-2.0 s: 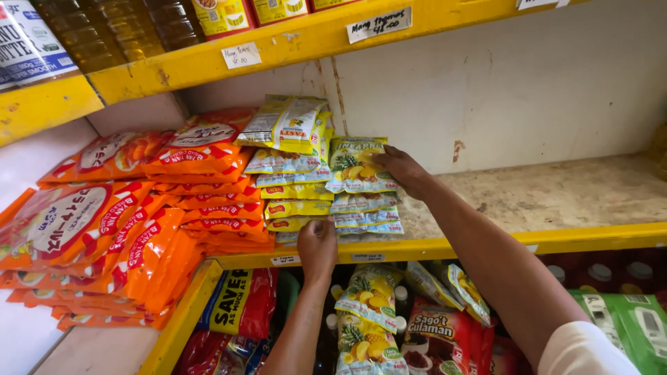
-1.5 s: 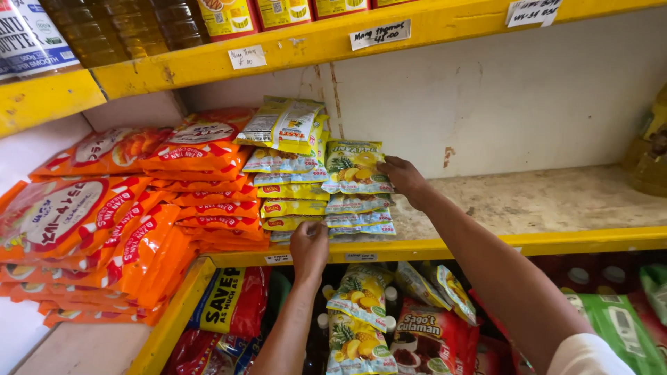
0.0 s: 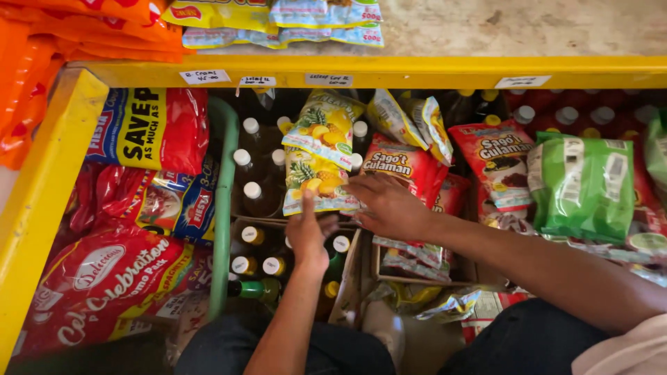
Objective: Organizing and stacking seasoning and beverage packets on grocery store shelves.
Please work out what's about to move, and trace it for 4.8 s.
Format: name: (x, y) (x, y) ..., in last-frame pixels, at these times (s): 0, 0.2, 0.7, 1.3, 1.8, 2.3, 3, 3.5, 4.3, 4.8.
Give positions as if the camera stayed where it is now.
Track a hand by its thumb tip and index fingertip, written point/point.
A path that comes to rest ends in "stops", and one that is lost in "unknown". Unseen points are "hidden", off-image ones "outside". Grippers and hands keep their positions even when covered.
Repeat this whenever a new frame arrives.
yellow pineapple drink powder packet: (316, 182) (320, 180) (325, 193) (360, 208) (369, 197) (384, 134) outside outside outside outside
left hand: (308, 194)/(316, 199) (310, 192)/(306, 185) (313, 217)/(308, 197) (338, 226)/(335, 207) (342, 224)/(341, 186) (351, 190)/(339, 142) outside outside outside (293, 152)/(297, 142)
right hand: (360, 218)/(346, 186) (361, 215)/(348, 184) (376, 169)/(372, 168) (395, 146)/(379, 148) (421, 118)/(398, 127) (450, 48)/(420, 60) outside outside outside outside

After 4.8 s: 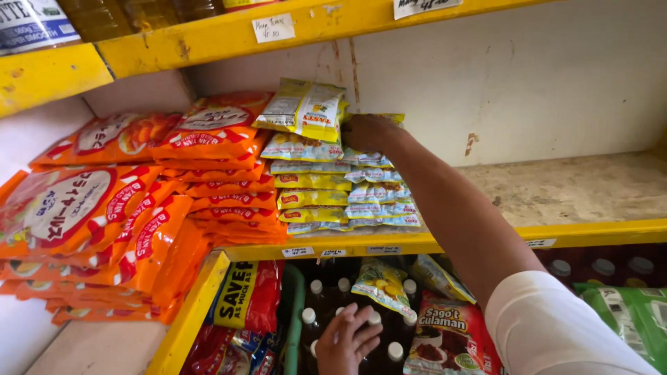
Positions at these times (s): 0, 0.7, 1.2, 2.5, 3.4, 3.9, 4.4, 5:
yellow pineapple drink powder packet: (382, 284) (382, 284) (382, 284) (369, 297) (397, 341) (415, 348) (417, 337) (404, 266)
left hand: (352, 316)/(354, 307) (358, 323)/(365, 318) (358, 317)/(360, 306) (369, 325)/(367, 312) (383, 370)/(386, 357) outside/(404, 368) outside/(406, 352) (399, 313)/(385, 285)
right hand: (343, 137)/(345, 138) (354, 138)/(354, 139) (394, 270)/(386, 259) (402, 344)/(378, 309) (404, 319)/(394, 311) (431, 296)/(406, 309) (433, 280)/(410, 286) (424, 200)/(396, 208)

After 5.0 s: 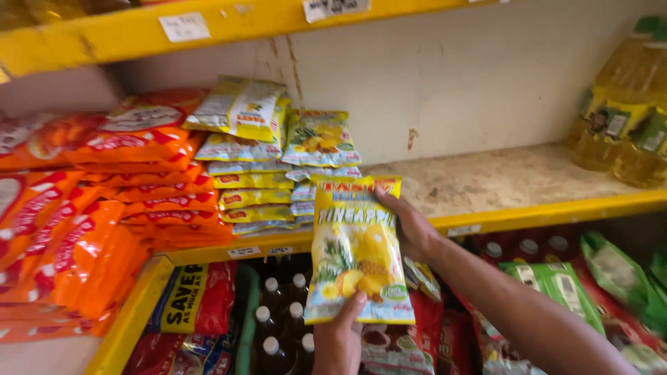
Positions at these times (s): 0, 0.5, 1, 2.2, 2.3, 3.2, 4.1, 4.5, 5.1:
yellow pineapple drink powder packet: (356, 250) (322, 129) (306, 120) (309, 127) (308, 128) (307, 120) hidden hidden hidden
yellow pineapple drink powder packet: (410, 268) (410, 268) (410, 268) (410, 268) (410, 268) (410, 268) (410, 268) (406, 263) (395, 321)
left hand: (359, 297)/(346, 272) (327, 152)/(327, 136) (294, 135)/(296, 130) (292, 142)/(301, 145) (290, 144)/(300, 147) (304, 186)/(312, 183) (395, 350)/(401, 351) (401, 348)/(407, 350) (381, 333)/(396, 324)
right hand: (377, 188)/(353, 197) (345, 98)/(335, 111) (329, 107)/(333, 119) (302, 121)/(300, 113) (303, 122)/(295, 113) (323, 138)/(322, 122) (422, 289)/(431, 252) (431, 292)/(419, 273) outside/(402, 369)

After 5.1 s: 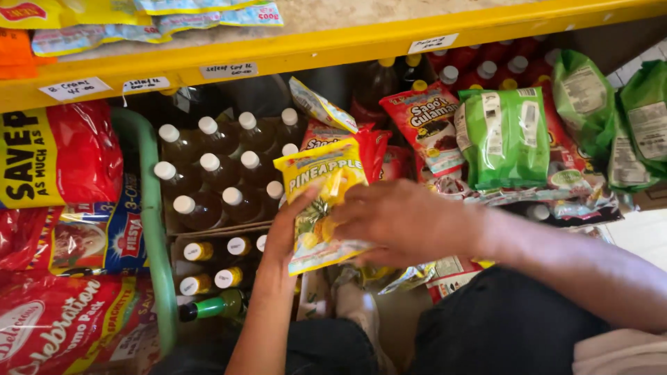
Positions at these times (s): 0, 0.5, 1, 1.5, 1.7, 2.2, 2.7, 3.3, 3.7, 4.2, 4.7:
yellow pineapple drink powder packet: (325, 206) (352, 211) (364, 195) (364, 188) (360, 183) (353, 118) outside outside outside outside outside
left hand: (313, 190)/(332, 175) (346, 208)/(337, 177) (308, 227)/(344, 199) (343, 240)/(347, 186) (333, 238)/(343, 179) (260, 195)/(304, 135) outside outside outside outside outside
right hand: (365, 266)/(336, 238) (352, 168)/(352, 147) (370, 139)/(371, 121) (378, 133)/(390, 76) (372, 138)/(367, 86) (399, 26)/outside outside outside outside outside outside

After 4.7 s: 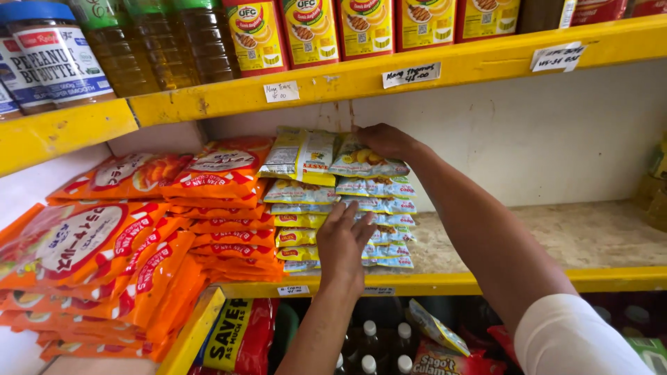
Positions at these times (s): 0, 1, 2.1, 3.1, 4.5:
yellow pineapple drink powder packet: (438, 327) (438, 327) (442, 328) outside outside
left hand: (350, 209)/(349, 201) outside outside outside outside
right hand: (352, 129)/(361, 140) (454, 325)/(446, 312) (472, 338)/(464, 331) (477, 368)/(472, 360) (480, 353)/(475, 343)

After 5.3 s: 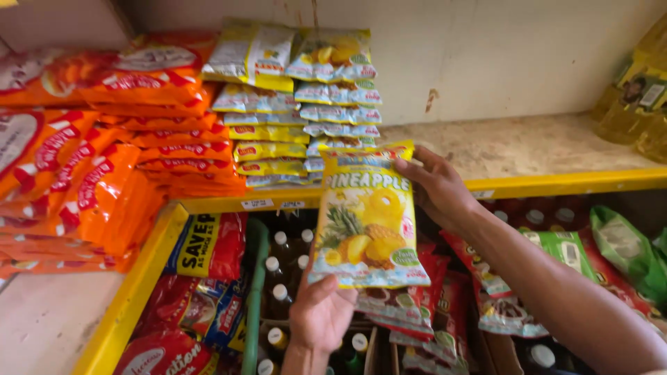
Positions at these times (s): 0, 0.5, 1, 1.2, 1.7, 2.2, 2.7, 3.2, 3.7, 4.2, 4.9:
yellow pineapple drink powder packet: (367, 217) (282, 77) (252, 34) (245, 32) (244, 42) (246, 48) (238, 48) (239, 48) (256, 37) stops
left hand: (331, 281)/(337, 227) (248, 122)/(248, 80) (236, 41)/(233, 30) (230, 27)/(206, 22) (219, 39)/(216, 36) (266, 171)/(269, 161) (260, 149)/(273, 143) (261, 100)/(272, 105) (274, 138)/(283, 141) (318, 251)/(322, 249) (326, 253)/(330, 252)
right hand: (399, 161)/(388, 156) (322, 19)/(312, 31) (260, 3)/(265, 8) (270, 22)/(270, 23) (201, 22)/(217, 10) (210, 31)/(226, 32) (204, 38)/(220, 29) (206, 36)/(224, 25) (327, 1)/(340, 12) (360, 46)/(340, 71) (360, 40)/(341, 66)

